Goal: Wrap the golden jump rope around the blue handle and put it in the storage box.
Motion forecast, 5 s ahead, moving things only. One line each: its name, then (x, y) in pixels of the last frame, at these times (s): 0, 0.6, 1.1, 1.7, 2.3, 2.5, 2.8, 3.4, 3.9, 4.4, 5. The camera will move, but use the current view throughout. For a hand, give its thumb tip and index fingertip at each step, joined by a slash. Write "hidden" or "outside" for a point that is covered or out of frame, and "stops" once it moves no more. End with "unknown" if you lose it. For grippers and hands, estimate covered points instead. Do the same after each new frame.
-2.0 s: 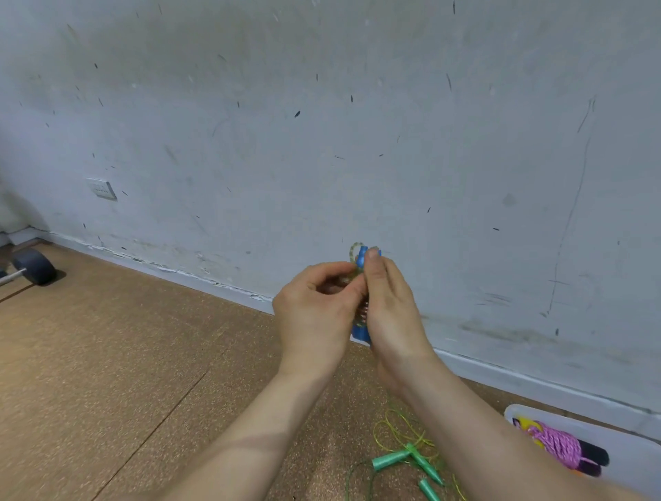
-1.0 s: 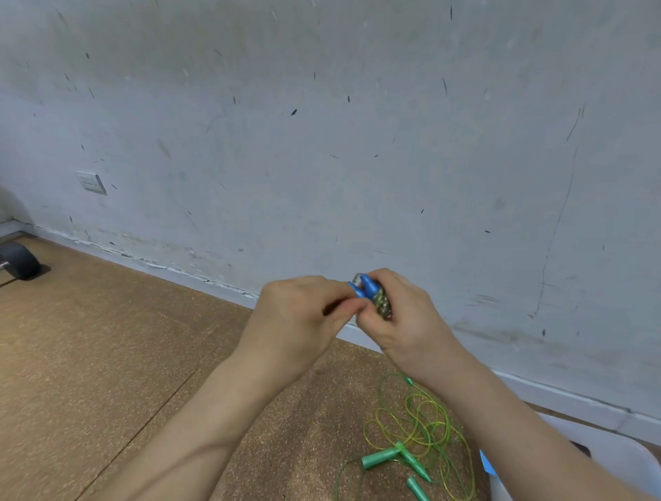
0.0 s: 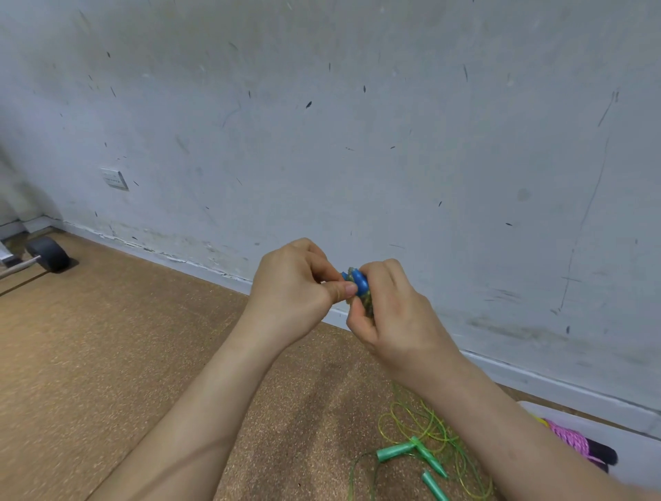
golden jump rope with blue handles: (360, 288) (366, 303) (371, 300) (404, 321) (408, 317) (416, 315) (408, 324) (432, 327) (462, 334) (489, 301) (645, 393)
left hand: (357, 285)/(349, 287) (358, 308)/(351, 288) (358, 294)/(359, 283) (379, 298)/(383, 281) (354, 285)/(363, 282) (382, 280)/(382, 269) (386, 295)/(382, 291) (396, 287)/(405, 289) (428, 294)/(422, 293) (433, 276)/(441, 283) (575, 355)/(567, 351)
right hand: (352, 297)/(355, 286) (342, 305)/(351, 302) (357, 301)/(358, 301) (387, 288)/(380, 293) (391, 283)/(373, 298) (389, 280)/(377, 289) (385, 301)/(383, 311) (420, 297)/(390, 321) (433, 302)/(402, 319) (464, 337)/(465, 293) (627, 420)/(621, 378)

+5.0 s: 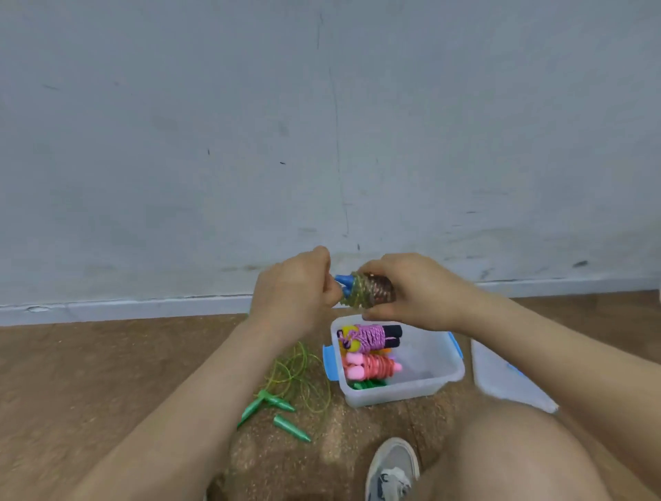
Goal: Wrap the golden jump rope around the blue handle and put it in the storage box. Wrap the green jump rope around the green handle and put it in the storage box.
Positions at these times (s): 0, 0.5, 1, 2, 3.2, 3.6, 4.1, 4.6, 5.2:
golden jump rope with blue handles: (366, 289) (403, 348) (411, 344) (401, 346) hidden hidden hidden hidden hidden
yellow-green jump rope with green handles: (294, 380) (294, 380) (294, 380) (279, 369) (69, 302) (154, 291) (169, 323) (211, 371) (181, 332)
left hand: (324, 276)/(318, 274) (377, 341)/(375, 345) (392, 324)/(401, 323) (280, 416)/(277, 388) outside/(14, 223) outside outside (131, 310)/(148, 302) (100, 278)/(114, 286)
right hand: (362, 316)/(359, 282) (408, 364)/(407, 351) (416, 358)/(421, 355) (304, 428)/(285, 396) (91, 316)/(92, 252) (140, 295)/(132, 321) (149, 323)/(169, 333) (145, 266)/(143, 298) (130, 260)/(117, 318)

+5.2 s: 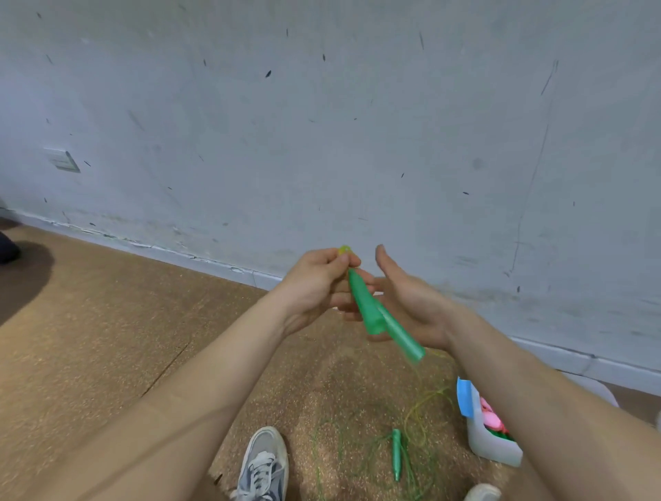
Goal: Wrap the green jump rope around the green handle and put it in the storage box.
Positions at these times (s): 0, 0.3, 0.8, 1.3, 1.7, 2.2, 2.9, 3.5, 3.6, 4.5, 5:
yellow-green jump rope with green handles: (380, 313) (350, 301) (360, 306) (372, 304) (373, 312) (396, 239) (379, 304) (367, 310) (367, 306) (406, 256) (390, 303)
left hand: (348, 256)/(358, 264) (322, 248)/(337, 252) (337, 250)/(348, 260) (355, 246)/(358, 230) (345, 281)/(358, 279) (364, 254)/(377, 260) (385, 305)/(377, 292) (360, 302)/(367, 289) (364, 290)/(371, 286) (389, 280)/(380, 275) (387, 294)/(382, 291)
right hand: (373, 248)/(342, 288) (352, 294)/(344, 311) (343, 284)/(329, 296) (351, 291)/(337, 298) (355, 313)/(337, 321) (373, 252)/(384, 257) (345, 325)/(365, 304) (353, 323)/(368, 312) (354, 320)/(368, 309) (395, 267)/(421, 256) (380, 320)/(403, 295)

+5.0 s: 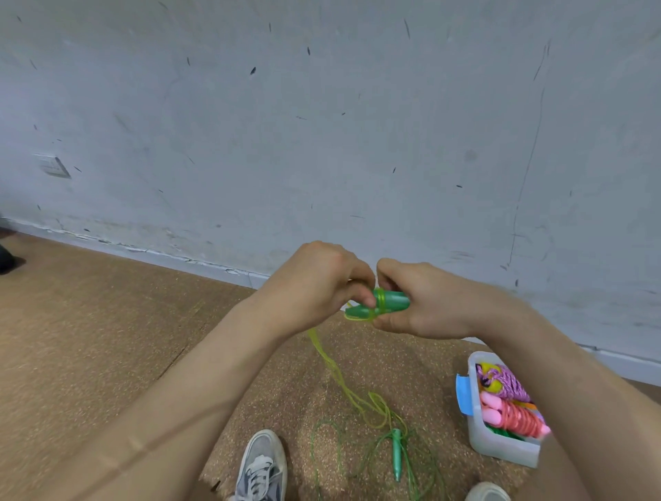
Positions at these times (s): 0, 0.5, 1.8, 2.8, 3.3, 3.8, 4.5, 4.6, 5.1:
yellow-green jump rope with green handles: (378, 304) (366, 301) (378, 296) (367, 285) (385, 251) (382, 275) (371, 241) (372, 244) (383, 263)
left hand: (375, 294)/(370, 291) (387, 262)/(355, 283) (385, 276)/(378, 278) (369, 250)/(368, 276) (383, 283)/(375, 273) (381, 279)/(369, 282) (369, 259)/(382, 267) (373, 263)/(389, 280) (379, 270)/(363, 270)
right hand: (369, 322)/(391, 295) (348, 310)/(353, 295) (375, 249)/(390, 282) (380, 276)/(376, 267) (388, 249)/(391, 237) (379, 264)/(372, 254) (396, 238)/(386, 228) (390, 240)/(388, 230) (379, 256)/(375, 247)

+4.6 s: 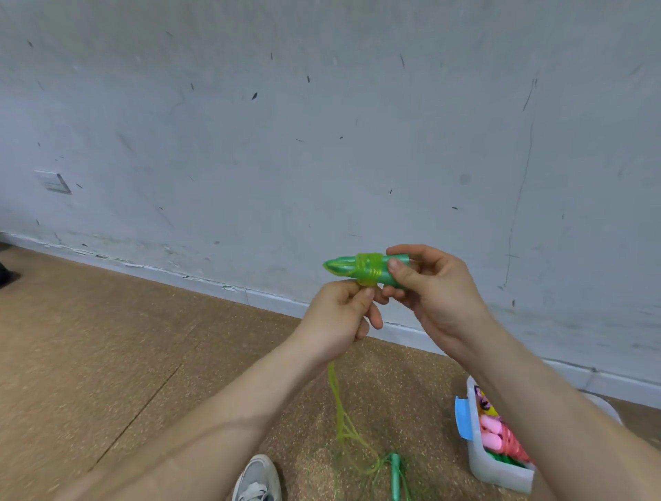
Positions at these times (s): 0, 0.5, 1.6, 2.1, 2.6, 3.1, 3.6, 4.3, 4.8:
yellow-green jump rope with green handles: (369, 269) (379, 287) (363, 268) (372, 303) (358, 328) (345, 323) (350, 275) (362, 302) (350, 326)
left hand: (369, 287)/(385, 304) (376, 295)/(359, 294) (364, 284)/(373, 297) (378, 297)/(353, 305) (361, 298)/(362, 299) (357, 291)/(352, 288) (357, 293)/(364, 287) (370, 294)/(348, 297) (363, 297)/(352, 300)
right hand: (386, 265)/(384, 254) (375, 280)/(372, 270) (384, 263)/(383, 254) (369, 287)/(368, 281) (367, 296)/(354, 293) (364, 308)/(355, 292) (375, 272)/(369, 262) (365, 284)/(369, 280) (363, 299)/(361, 298)

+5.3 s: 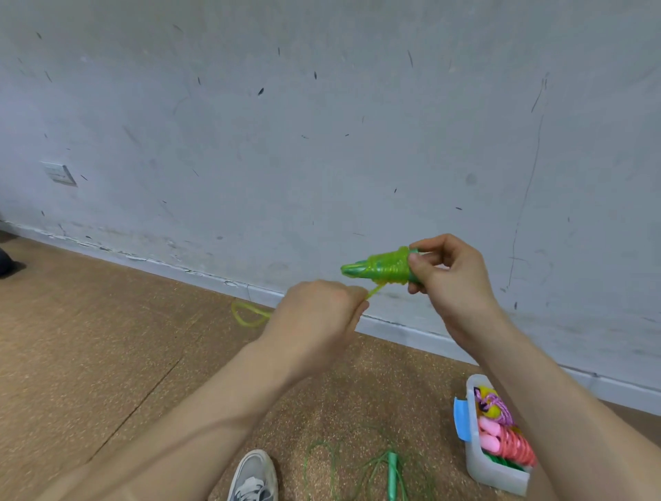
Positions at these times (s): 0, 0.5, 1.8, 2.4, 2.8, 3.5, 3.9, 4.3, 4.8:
yellow-green jump rope with green handles: (385, 267) (359, 298) (367, 282) (358, 309) (339, 309) (357, 288) (352, 282) (354, 293) (356, 296)
left hand: (368, 294)/(354, 309) (360, 306)/(345, 289) (333, 299)/(341, 304) (350, 304)/(357, 302) (348, 283)/(337, 285) (338, 266)/(340, 253) (343, 249)/(342, 243) (349, 255)/(350, 254) (349, 288)/(353, 272)
right hand: (413, 256)/(413, 250) (373, 284)/(369, 278) (350, 289)/(364, 285) (332, 301)/(349, 293) (329, 320)/(325, 295) (351, 282)/(342, 258) (358, 257)/(357, 258) (336, 283)/(335, 285) (348, 290)/(337, 276)

